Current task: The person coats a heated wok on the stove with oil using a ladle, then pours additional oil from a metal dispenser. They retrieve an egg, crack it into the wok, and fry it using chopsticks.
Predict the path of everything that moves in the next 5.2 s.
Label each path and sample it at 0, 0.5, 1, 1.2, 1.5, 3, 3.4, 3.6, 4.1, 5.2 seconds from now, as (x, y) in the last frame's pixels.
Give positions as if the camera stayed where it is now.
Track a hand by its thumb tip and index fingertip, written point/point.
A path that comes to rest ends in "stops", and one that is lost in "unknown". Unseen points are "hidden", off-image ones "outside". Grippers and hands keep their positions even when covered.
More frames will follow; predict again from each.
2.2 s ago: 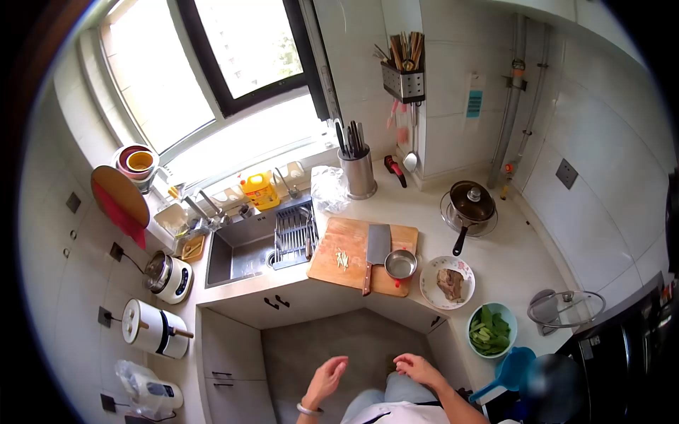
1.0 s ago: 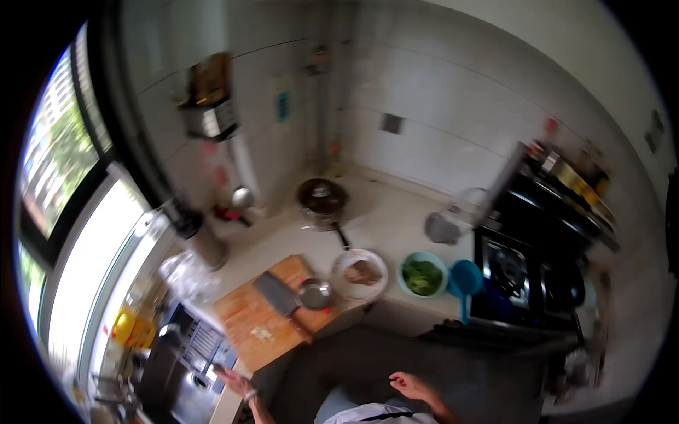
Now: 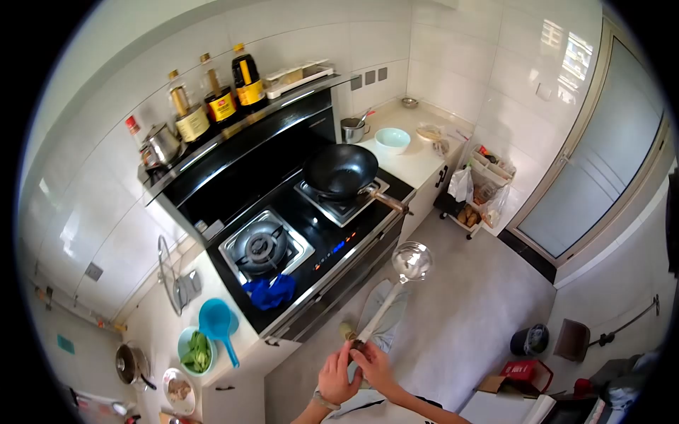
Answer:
steel ladle: (388, 300) (383, 130) (356, 131) (359, 133) (364, 128) (360, 133) (355, 135) (359, 133) (368, 132) (361, 128)
left hand: (359, 369)/(346, 343) (378, 226)/(376, 215) (398, 202)/(400, 207) stops
right hand: (354, 353)/(352, 346) (410, 196)/(408, 199) (375, 166)/(381, 167) (377, 164)/(381, 166) (382, 160)/(386, 161) (376, 161)/(379, 163) (371, 163)/(373, 163) (378, 160)/(379, 160) (389, 161)/(393, 161) (379, 158)/(381, 156)

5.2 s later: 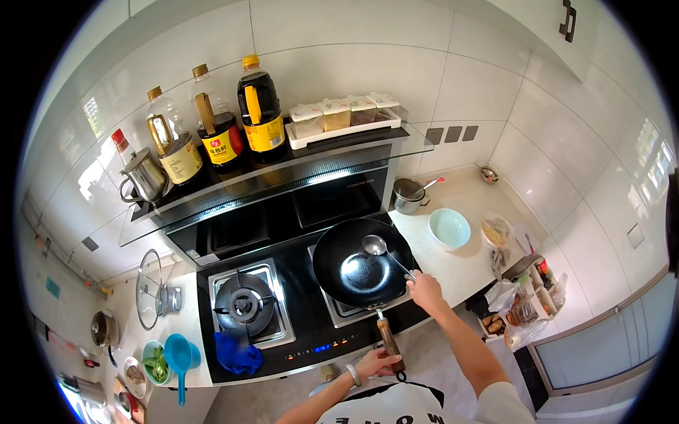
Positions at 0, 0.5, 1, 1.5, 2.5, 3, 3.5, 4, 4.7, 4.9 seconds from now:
steel ladle: (394, 260) (384, 259) (375, 261) (390, 268) (386, 265) (399, 274) (391, 262) (369, 278) (388, 265) (380, 295)
right hand: (410, 282)/(414, 278) (399, 282)/(403, 279) (394, 285)/(401, 277) (414, 289)/(417, 284) (408, 284)/(413, 279) (425, 287)/(429, 284) (405, 279)/(410, 280) (395, 290)/(399, 288) (404, 289)/(411, 287) (413, 302)/(420, 303)

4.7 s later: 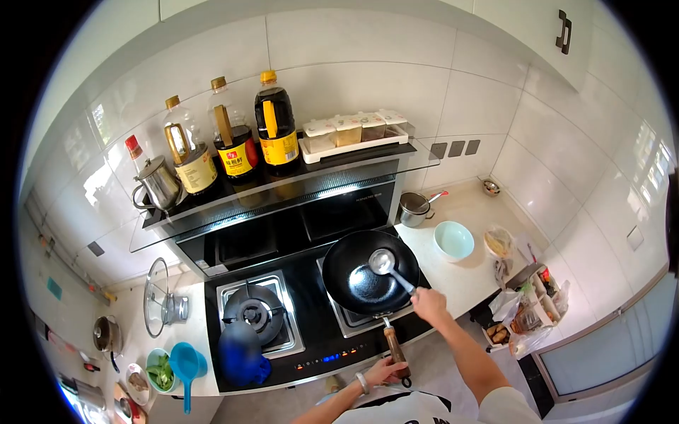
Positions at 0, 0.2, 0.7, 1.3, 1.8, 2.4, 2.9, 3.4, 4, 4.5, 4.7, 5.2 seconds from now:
steel ladle: (397, 276) (390, 304) (389, 302) (418, 294) (427, 305) (432, 306) (430, 301) (439, 304) (431, 304) (453, 296) (455, 296) (451, 301)
left hand: (406, 363)/(404, 365) (406, 362)/(405, 365) (306, 319)/(311, 315) (141, 194)/(128, 191) (395, 341)/(391, 345) (407, 355)/(407, 355) (389, 353)/(387, 349) (414, 355)/(414, 352) (405, 357)/(404, 354) (234, 260)/(230, 247) (133, 194)/(121, 194) (133, 189)/(141, 194)
right hand: (413, 298)/(420, 296) (422, 310)/(429, 311) (419, 326)/(422, 331) (424, 337)/(430, 344) (430, 344)/(431, 350) (436, 344)/(437, 349) (430, 340)/(430, 345) (436, 342)/(436, 346) (427, 341)/(427, 345) (442, 337)/(443, 341) (446, 337)/(446, 341) (438, 343)/(442, 346)

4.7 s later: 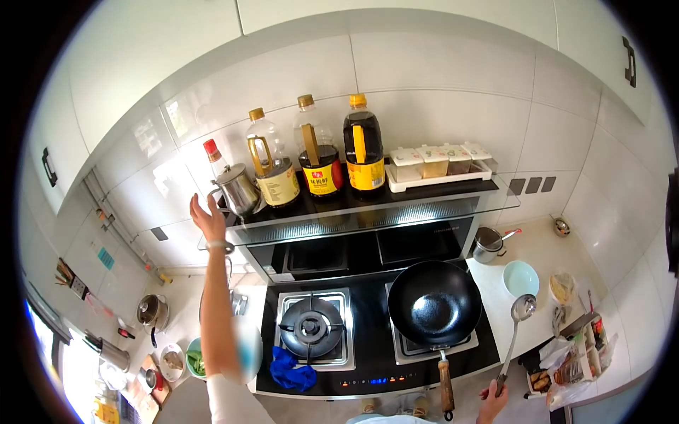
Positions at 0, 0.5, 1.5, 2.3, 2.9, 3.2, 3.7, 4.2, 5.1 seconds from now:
steel ladle: (512, 341) (507, 345) (498, 355) (494, 362) (499, 362) (503, 362) (506, 362) (505, 362) (505, 356)
steel oil dispenser with spout: (239, 191) (237, 192) (298, 269) (400, 322) (401, 322) (403, 320) (404, 318) (400, 310) (217, 204)
left hand: (209, 197)/(196, 194) (209, 191)/(217, 196) (250, 279)/(258, 281) (383, 317)/(374, 330) (385, 316)/(375, 327) (389, 314)/(377, 325) (390, 311)/(379, 323) (375, 305)/(371, 316) (185, 212)/(190, 224)
right hand: (494, 381)/(492, 384) (484, 385)/(487, 389) (459, 403)/(473, 395) (452, 407)/(464, 399) (459, 402)/(467, 398) (461, 402)/(470, 397) (463, 401)/(474, 397) (464, 400)/(476, 394) (471, 385)/(476, 386)

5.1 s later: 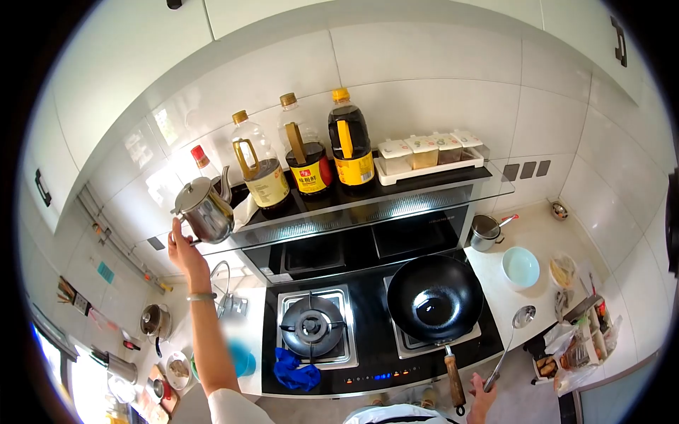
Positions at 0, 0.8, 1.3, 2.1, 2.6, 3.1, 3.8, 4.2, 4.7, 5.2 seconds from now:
steel ladle: (508, 346) (511, 354) (512, 348) (528, 318) (520, 284) stops
steel oil dispenser with spout: (206, 211) (220, 198) stops
clear bottle with pale yellow label and gold cap: (259, 164) (259, 164) (264, 159) (274, 157) stops
left hand: (175, 221)/(181, 233) (195, 199)/(201, 206) (274, 192)/(251, 175) (378, 353)/(378, 346) (418, 388)/(418, 382) (462, 383)/(460, 384) (458, 392)/(454, 391) (448, 403)/(441, 386) (452, 401)/(446, 399) (450, 408)/(445, 401)
right hand: (475, 377)/(480, 377) (476, 382)/(483, 385) (479, 379)/(483, 382) (517, 349)/(515, 356) (519, 302)/(516, 308) (478, 348)/(463, 358) (443, 387)/(436, 391) (430, 393)/(425, 392) (434, 392)/(430, 395) (434, 398)/(431, 397)

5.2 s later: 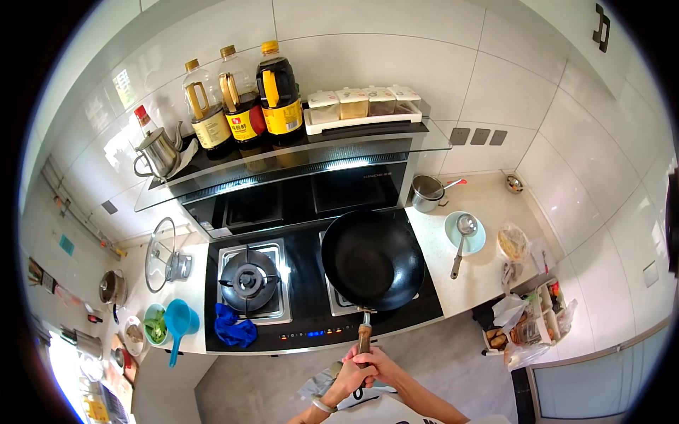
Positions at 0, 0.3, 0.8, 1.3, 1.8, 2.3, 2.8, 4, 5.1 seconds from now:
black wok with wooden handle: (372, 261) (373, 254) (381, 244) (376, 266) (368, 252) stops
left hand: (376, 372)/(371, 363) (372, 372)/(367, 370) (377, 370)/(374, 364) (385, 367)/(380, 358) (376, 369)/(373, 364) (386, 353)/(379, 344) (387, 351)/(385, 347) (379, 350)/(380, 352) (380, 351)/(383, 358)
right hand: (357, 358)/(355, 357) (352, 360)/(353, 358) (357, 354)/(360, 354) (364, 353)/(360, 355) (358, 357)/(354, 356) (366, 342)/(362, 343) (368, 338)/(366, 341) (374, 334)/(362, 342) (394, 336)/(382, 343)

